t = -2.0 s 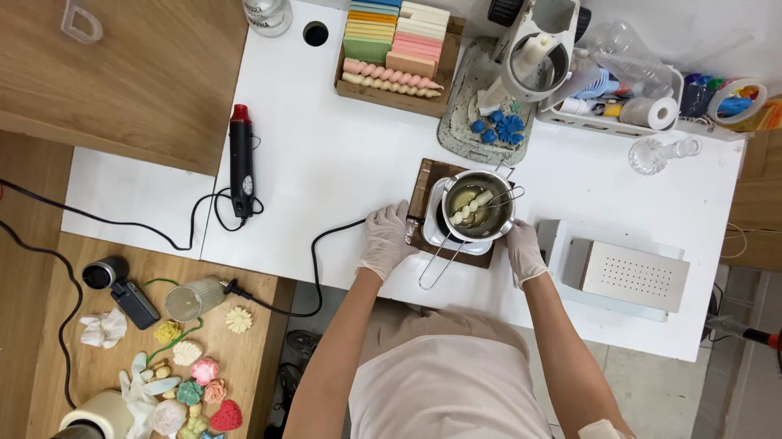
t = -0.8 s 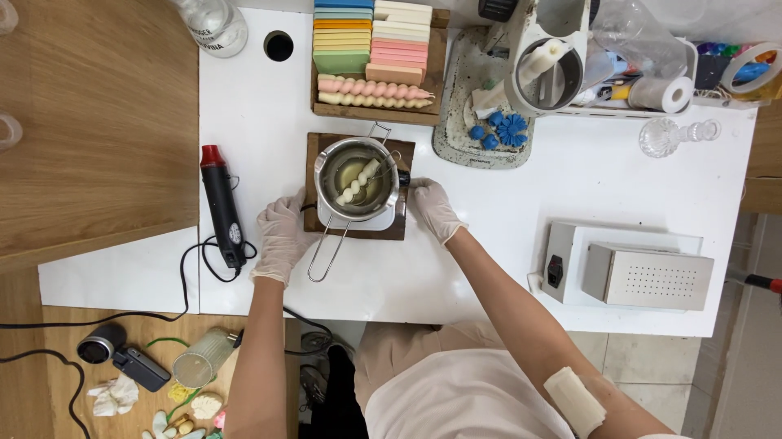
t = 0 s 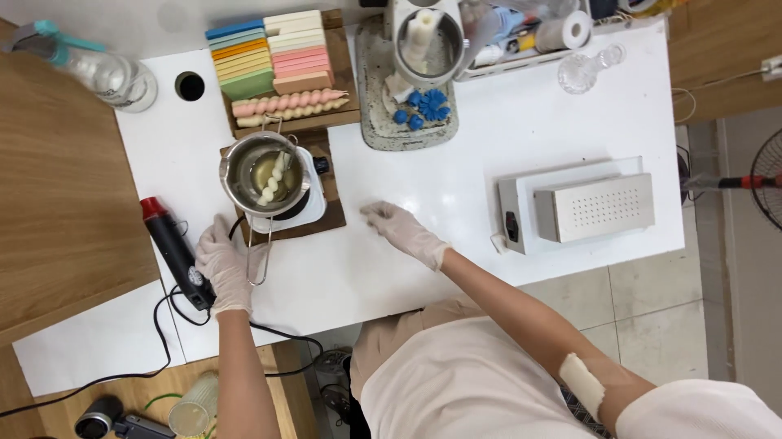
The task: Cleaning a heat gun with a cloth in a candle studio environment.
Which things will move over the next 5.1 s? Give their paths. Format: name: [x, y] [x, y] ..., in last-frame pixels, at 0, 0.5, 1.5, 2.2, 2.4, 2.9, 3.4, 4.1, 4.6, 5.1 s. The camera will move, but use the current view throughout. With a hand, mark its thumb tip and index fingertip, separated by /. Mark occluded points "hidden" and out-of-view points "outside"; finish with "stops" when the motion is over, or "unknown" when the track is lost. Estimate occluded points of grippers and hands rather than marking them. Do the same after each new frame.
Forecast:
small white cloth: [499, 243] [499, 243] [441, 264] [337, 218] [337, 226] [221, 285] stops
clear glass candlestick: [588, 68] [588, 68] [588, 68] [588, 68] [588, 68] [588, 68] [588, 68] [590, 80] [617, 112] [325, 110]
hot plate with steel wax pot on wooden board: [279, 187] [307, 207] stops
left hand: [271, 248]/[217, 217] [437, 309]/[428, 297] [431, 256]/[425, 250] [316, 202]/[317, 204] [325, 204]/[311, 209] [357, 242]/[342, 242] [418, 299]/[411, 281] [479, 304]/[472, 284] [467, 328]/[462, 304] [375, 341]/[370, 321]
right hand: [366, 218]/[361, 215] [601, 279]/[608, 240] [602, 255]/[591, 193] [585, 254]/[579, 192] [578, 253]/[577, 193] [570, 252]/[583, 193] [648, 172]/[676, 124] [620, 78]/[623, 60] [635, 106]/[655, 90] [322, 107]/[331, 67]

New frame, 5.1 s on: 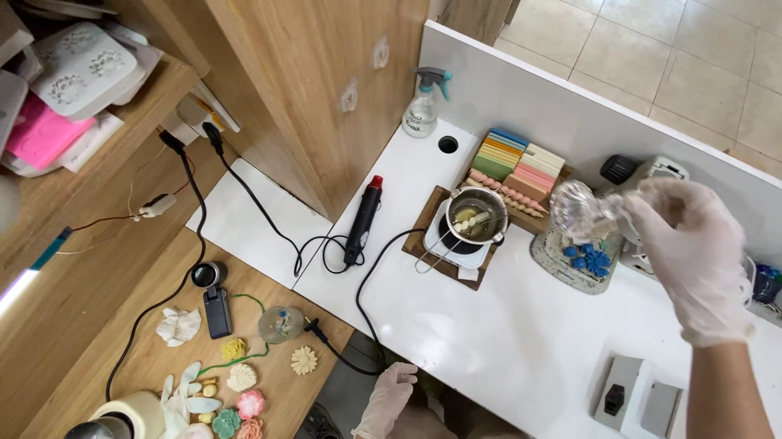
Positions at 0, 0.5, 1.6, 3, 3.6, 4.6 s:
black heat gun with red nozzle: [363, 221] [363, 221] [363, 221] [363, 221] [363, 221] [364, 187]
clear glass candlestick: [593, 213] [462, 122] [473, 128] [468, 139] [472, 132] [472, 132]
left hand: [406, 388]/[415, 372] [370, 372]/[369, 368] [351, 366]/[354, 359] [350, 373]/[350, 369] [369, 328]/[361, 317] [349, 220]/[343, 224]
right hand: [630, 203]/[649, 194] [465, 115]/[467, 101] [475, 118]/[477, 109] [470, 126]/[474, 124] [467, 196]/[470, 194] [454, 348]/[456, 347]

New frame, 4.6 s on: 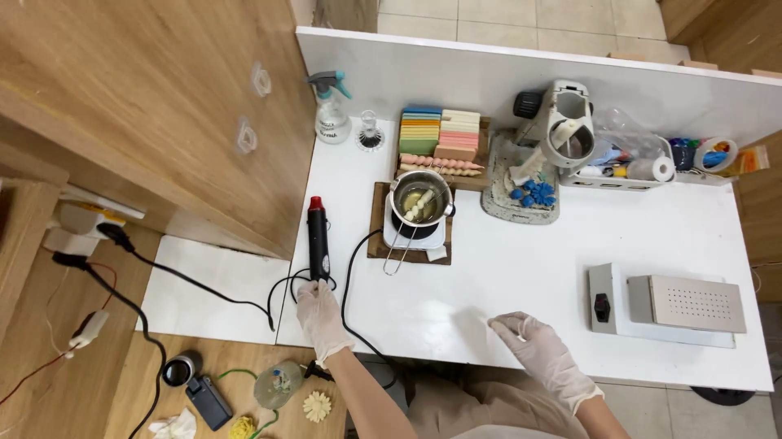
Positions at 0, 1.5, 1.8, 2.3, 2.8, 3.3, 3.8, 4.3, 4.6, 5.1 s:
black heat gun with red nozzle: [318, 244] [378, 336] [414, 358] [553, 385] [550, 368] [543, 364] stops
small white cloth: [436, 254] [437, 261] [477, 300] [537, 265] [550, 279] stops
left hand: [327, 283]/[322, 290] [419, 418]/[379, 340] outside/[416, 363] outside/[542, 372] outside/[537, 358] outside/[535, 354] [567, 427]/[530, 353] stops
right hand: [496, 328]/[494, 326] [435, 265]/[447, 262] [477, 309]/[473, 300] [556, 269]/[545, 256] [572, 281]/[559, 272] stops

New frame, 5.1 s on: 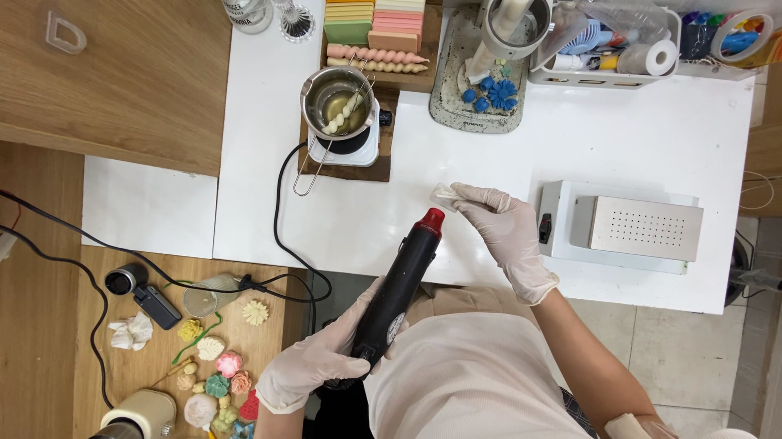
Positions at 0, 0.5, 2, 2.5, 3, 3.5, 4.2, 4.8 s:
black heat gun with red nozzle: [396, 293] [396, 291] [383, 263] [371, 250] [358, 250] [357, 237] [352, 218] [353, 200]
small white cloth: [444, 195] [446, 195] [375, 250] [352, 292] [356, 218] [350, 215] [340, 227] [330, 203]
left hand: [369, 366]/[391, 281] [368, 363]/[385, 278] [382, 341]/[375, 256] [356, 332]/[354, 243] [291, 298]/[355, 241] [297, 266]/[365, 266] [301, 234]/[354, 256] [306, 229]/[351, 223]
right hand: [459, 206]/[459, 190] [459, 205]/[459, 188] [399, 269]/[378, 254] [391, 297]/[359, 289] [389, 259]/[345, 247] [380, 235]/[350, 224] [371, 230]/[340, 216] [356, 245]/[325, 232]

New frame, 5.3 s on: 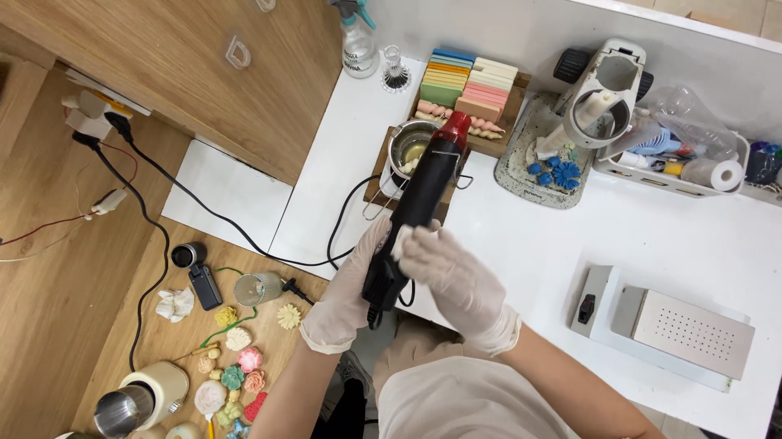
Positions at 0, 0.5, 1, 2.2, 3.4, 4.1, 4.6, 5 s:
black heat gun with red nozzle: [417, 211] [412, 202] [407, 197] [407, 217] [422, 257] [396, 262] [429, 315] [431, 315]
small white cloth: [402, 241] [379, 280] [401, 294] [451, 190] [440, 208] [496, 218] [479, 196] [475, 200]
left hand: [378, 218]/[414, 229] [378, 217]/[406, 219] [390, 218]/[399, 216] [413, 246]/[409, 202] [374, 248]/[432, 231] [406, 342]/[414, 255] [413, 413]/[449, 320] [414, 412]/[449, 320]
right hand: [431, 259]/[413, 250] [410, 313]/[383, 290] [425, 338]/[401, 325] [476, 207]/[465, 193] [462, 245]/[436, 227] [521, 223]/[515, 209] [499, 199]/[492, 187] [495, 206]/[487, 191]

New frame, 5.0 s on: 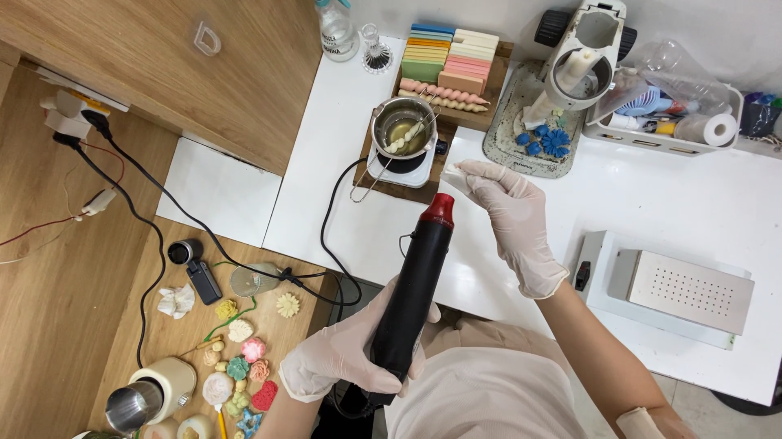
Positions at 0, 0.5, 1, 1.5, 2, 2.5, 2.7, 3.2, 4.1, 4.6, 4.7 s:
black heat gun with red nozzle: [413, 294] [409, 295] [406, 288] [403, 277] [384, 255] [356, 219] [364, 209] [359, 217] [359, 205] [339, 174] [332, 187]
small white cloth: [456, 177] [451, 180] [452, 178] [455, 179] [459, 180] [400, 200] [337, 229] [345, 254] [350, 209] [356, 267] [366, 304]
left hand: [398, 389]/[433, 298] [390, 385]/[428, 299] [385, 373]/[428, 290] [386, 354]/[423, 272] [363, 275]/[399, 248] [315, 217]/[368, 217] [320, 212]/[370, 215] [324, 206]/[375, 211] [328, 195]/[367, 197] [326, 176]/[346, 172] [312, 174]/[335, 171]
right hand: [475, 181]/[467, 167] [471, 183]/[464, 170] [472, 182]/[462, 168] [475, 182]/[466, 170] [478, 182]/[469, 171] [426, 209]/[420, 194] [363, 252]/[342, 245] [382, 279]/[354, 267] [375, 235]/[356, 229] [391, 310]/[359, 283] [395, 336]/[365, 318]

